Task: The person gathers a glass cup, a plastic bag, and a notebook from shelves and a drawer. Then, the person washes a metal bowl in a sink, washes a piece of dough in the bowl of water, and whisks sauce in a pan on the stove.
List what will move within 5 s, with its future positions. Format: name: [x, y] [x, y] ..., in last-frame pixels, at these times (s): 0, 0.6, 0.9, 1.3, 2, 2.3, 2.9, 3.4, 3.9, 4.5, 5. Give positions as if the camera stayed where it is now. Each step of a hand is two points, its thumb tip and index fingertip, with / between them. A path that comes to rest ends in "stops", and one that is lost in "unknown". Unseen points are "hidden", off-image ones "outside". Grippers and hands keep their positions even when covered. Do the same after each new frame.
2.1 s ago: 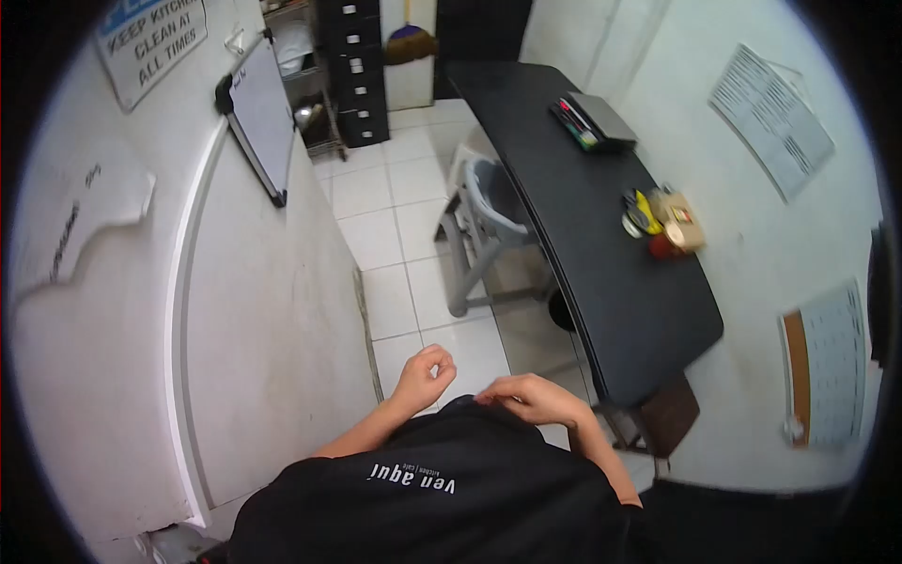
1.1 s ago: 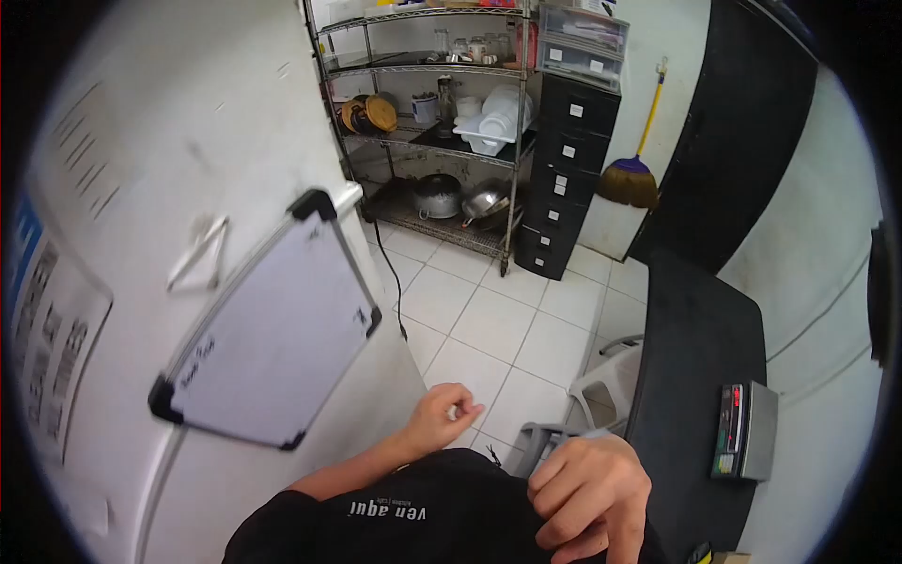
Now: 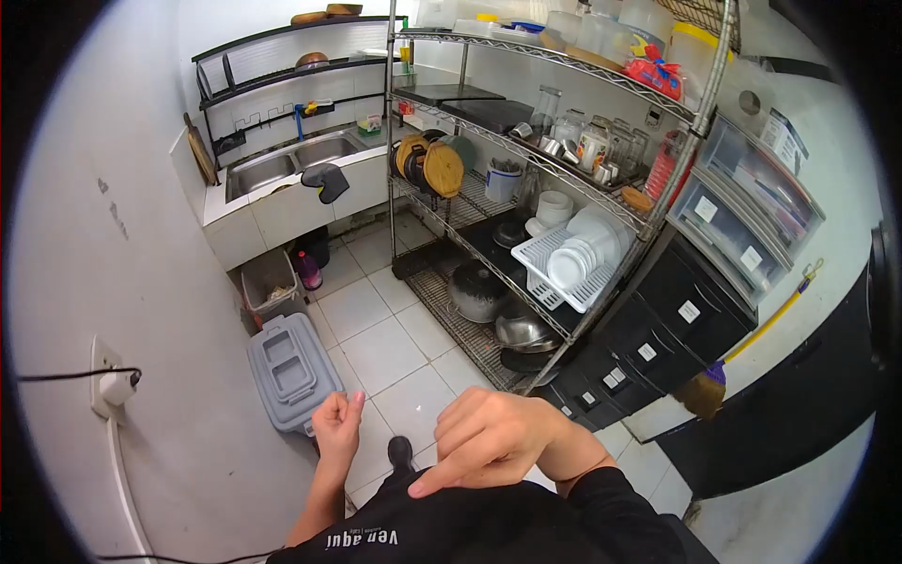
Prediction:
left hand: [358, 394]/[342, 421] [389, 230]/[371, 242] [407, 196]/[398, 209] [429, 166]/[419, 179] [394, 101]/[409, 96] [358, 102]/[378, 97] [349, 97]/[347, 105] [352, 105]/[349, 105] [380, 99]/[372, 97] [390, 103]/[382, 100] [356, 124]/[367, 128]
right hand: [451, 481]/[421, 491] [406, 254]/[389, 247] [423, 236]/[413, 235] [444, 207]/[436, 209] [424, 197]/[420, 199] [396, 180]/[394, 183] [398, 144]/[394, 147] [396, 112]/[397, 113] [403, 94]/[392, 85] [403, 117]/[399, 111] [405, 144]/[403, 141]

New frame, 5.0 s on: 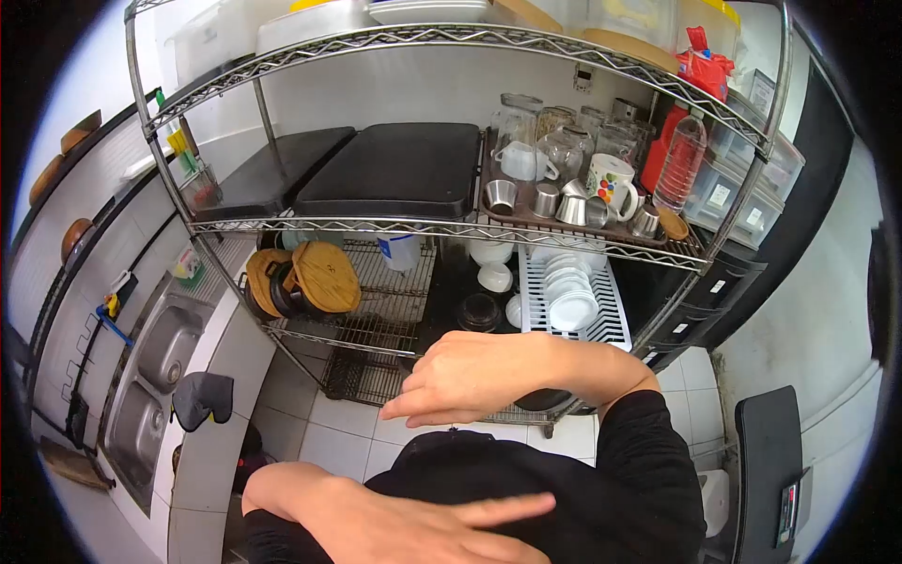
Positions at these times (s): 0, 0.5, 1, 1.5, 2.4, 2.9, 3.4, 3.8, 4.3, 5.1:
left hand: outside outside outside outside/[664, 555] [564, 549]/[590, 510] [577, 502]/[567, 470] [572, 493]/[567, 459] [572, 451]/[543, 426] [537, 493]/[516, 465] [379, 532]/[371, 505]
right hand: [420, 426]/[394, 412] [424, 441]/[408, 427] [450, 426]/[428, 412] [460, 419]/[436, 407] [733, 446]/[688, 443] [545, 381]/[537, 372] [528, 392]/[524, 381] [534, 389]/[533, 377] [531, 381]/[528, 370] [408, 450]/[377, 437]

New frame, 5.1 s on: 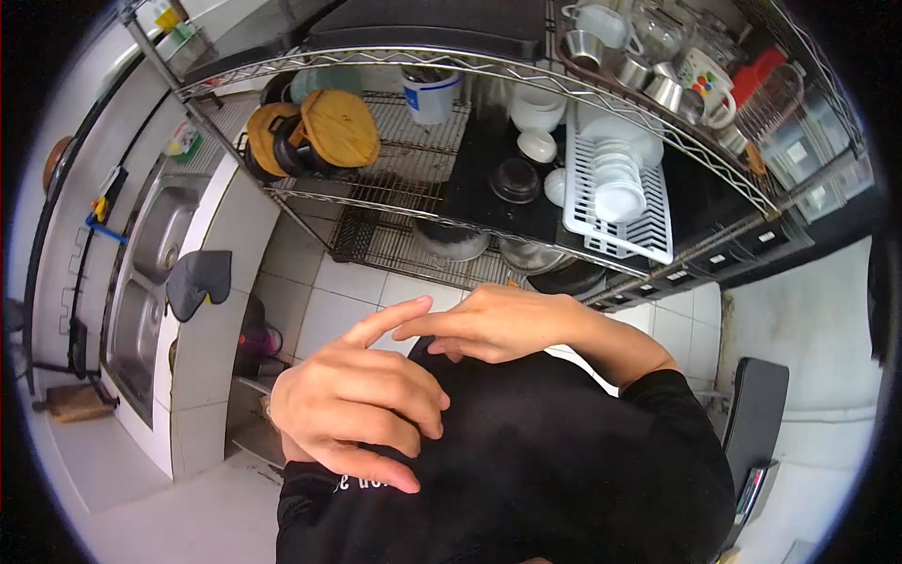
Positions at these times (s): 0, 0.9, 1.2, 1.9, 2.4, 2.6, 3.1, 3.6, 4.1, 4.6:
amber textured glass cup: [650, 2] [650, 2] [650, 2] [650, 2] outside outside outside outside [707, 175] [748, 337]
left hand: [410, 492]/[399, 452] [349, 474]/[323, 435] [338, 440]/[308, 422] [335, 331]/[320, 348] [486, 204]/[469, 230] [570, 189]/[548, 204] [579, 154]/[548, 171] [591, 126]/[568, 141] [733, 170]/[709, 125] [751, 369]/[779, 308]
right hand: [442, 353]/[403, 334] [425, 371]/[392, 372] [420, 369]/[391, 368] [706, 31]/[702, 14] [639, 8]/outside [638, 9]/outside outside [715, 23]/[749, 7] [672, 204]/[756, 229] [728, 344]/[777, 337]

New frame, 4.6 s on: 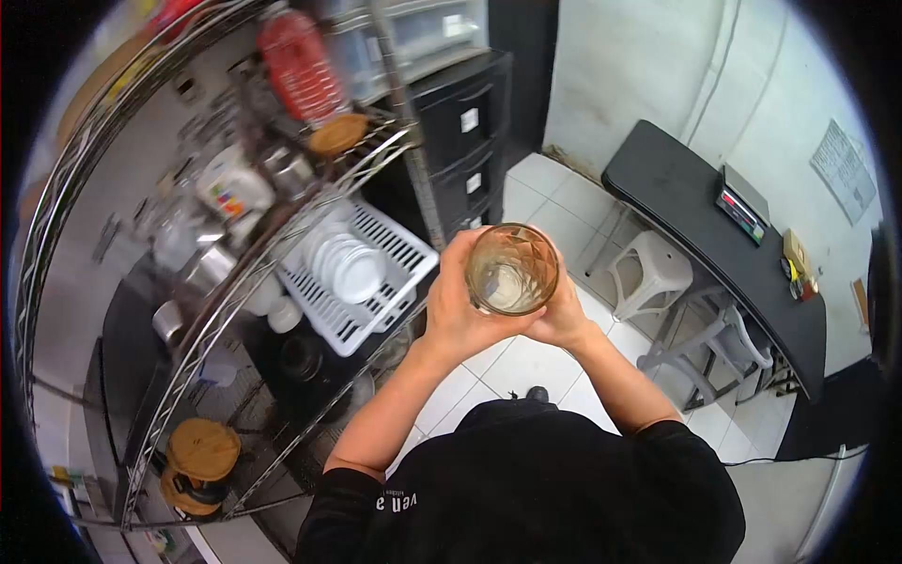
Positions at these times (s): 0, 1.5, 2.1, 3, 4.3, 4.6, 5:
amber textured glass cup: [512, 271] [648, 177] [647, 181] [591, 48] [666, 167] [705, 194] [808, 294]
clear plastic drawer: [411, 39] [419, 40] [476, 40] [469, 67] hidden hidden hidden
blue plastic bag: hidden hidden [427, 19] [402, 34] [753, 259] [782, 330] [832, 379]
left hand: [536, 309]/[479, 231] [420, 38]/[398, 66] [483, 62]/[476, 69] [553, 89]/[547, 73] [668, 175]/[659, 158] [708, 198]/[700, 180] [810, 295]/[813, 276]
right hand: [496, 314]/[531, 232] [640, 171]/[657, 169] [626, 177]/[634, 187] [409, 12]/[392, 12] [762, 270]/[755, 253] [788, 336]/[782, 330] [840, 368]/[834, 365]

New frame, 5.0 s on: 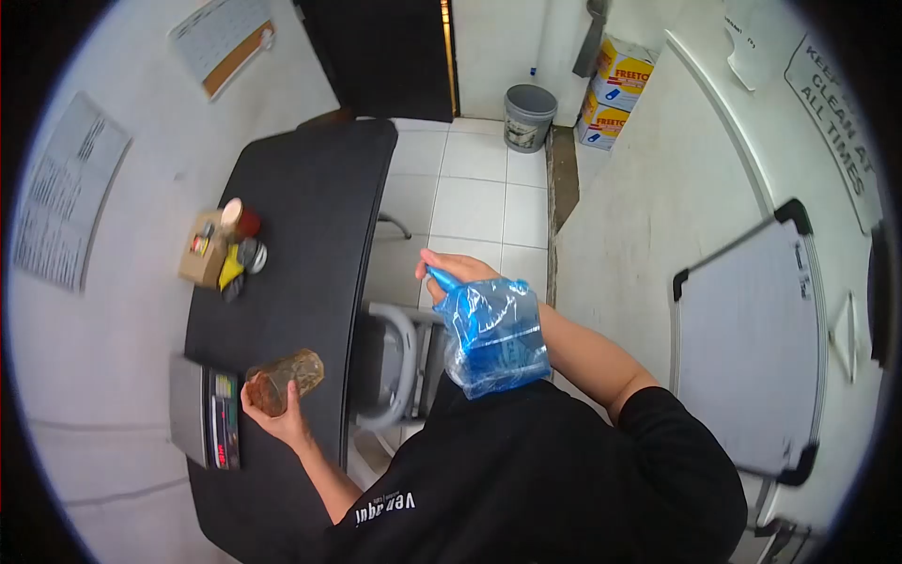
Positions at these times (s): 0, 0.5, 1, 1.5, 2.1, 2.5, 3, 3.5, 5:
amber textured glass cup: [285, 381] [469, 57] [574, 5] [656, 2] [783, 70] [816, 110] [842, 167] [859, 206] [861, 241]
blue plastic bag: [490, 333] [539, 76] [650, 27] [700, 14] [743, 46] [793, 87] [833, 160] [861, 219] [861, 245]
left hand: [286, 382]/[245, 384] [477, 67]/[455, 43] [578, 1]/outside [654, 3]/[653, 0] [781, 87]/[783, 80] [811, 121]/[814, 116] [836, 175]/[840, 172] [854, 208]/[856, 211] [858, 245]/[858, 242]
right hand: [424, 252]/[419, 283] [521, 44]/[511, 55] outside [716, 9]/[707, 11] [748, 53]/[741, 53] [794, 94]/[791, 94] [837, 172]/[836, 170] [860, 229]/[861, 228] [861, 262]/[864, 267]

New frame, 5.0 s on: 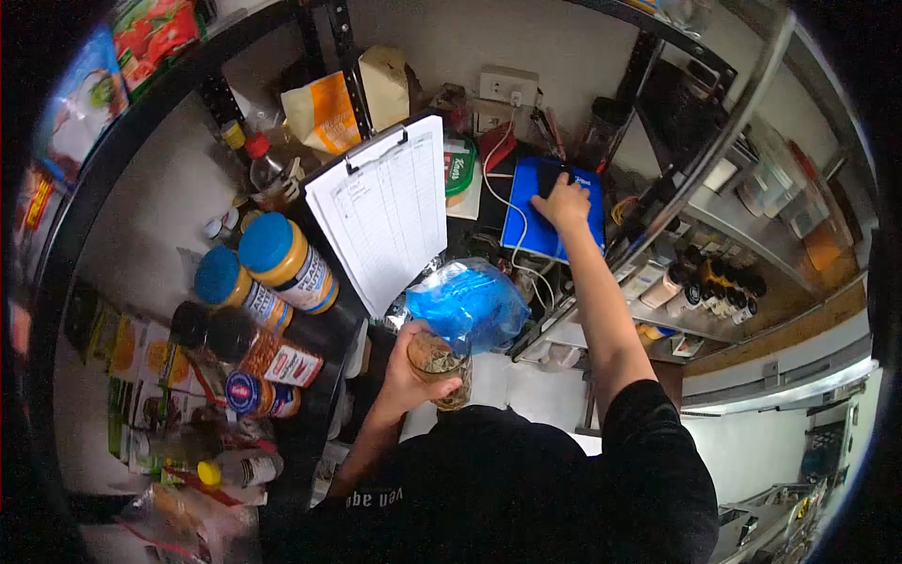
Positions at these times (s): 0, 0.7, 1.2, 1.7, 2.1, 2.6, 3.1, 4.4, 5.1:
amber textured glass cup: [440, 367] [449, 309] [438, 308] [429, 323] [447, 304] [454, 277] [468, 275] [455, 298] [452, 299]
blue plastic bag: [468, 303] [461, 252] [450, 251] [438, 264] [459, 248] [465, 222] [476, 225] [440, 251] [436, 254]
red spiral notebook: [496, 147] [496, 147] [496, 147] [502, 144] [491, 127] [546, 186] [537, 211] [503, 224] [500, 222]
black smartphone: [552, 178] [580, 188] stops
white charging cable: [513, 211] [505, 175] [526, 139] [542, 190] stops
left hand: [458, 382]/[431, 324] [466, 320]/[432, 277] [456, 319]/[422, 276] [444, 329]/[413, 291] [462, 307]/[435, 272] [470, 275]/[445, 240] [483, 278]/[461, 242] [469, 291]/[439, 262] [466, 294]/[434, 267]
right hand: [534, 201]/[567, 176] [509, 198]/[510, 185] [505, 182]/[505, 159] [497, 168]/[498, 161] [515, 141]/[516, 136] [571, 229]/[569, 201] [563, 232]/[587, 208] [528, 242]/[568, 213] [535, 235]/[536, 212]

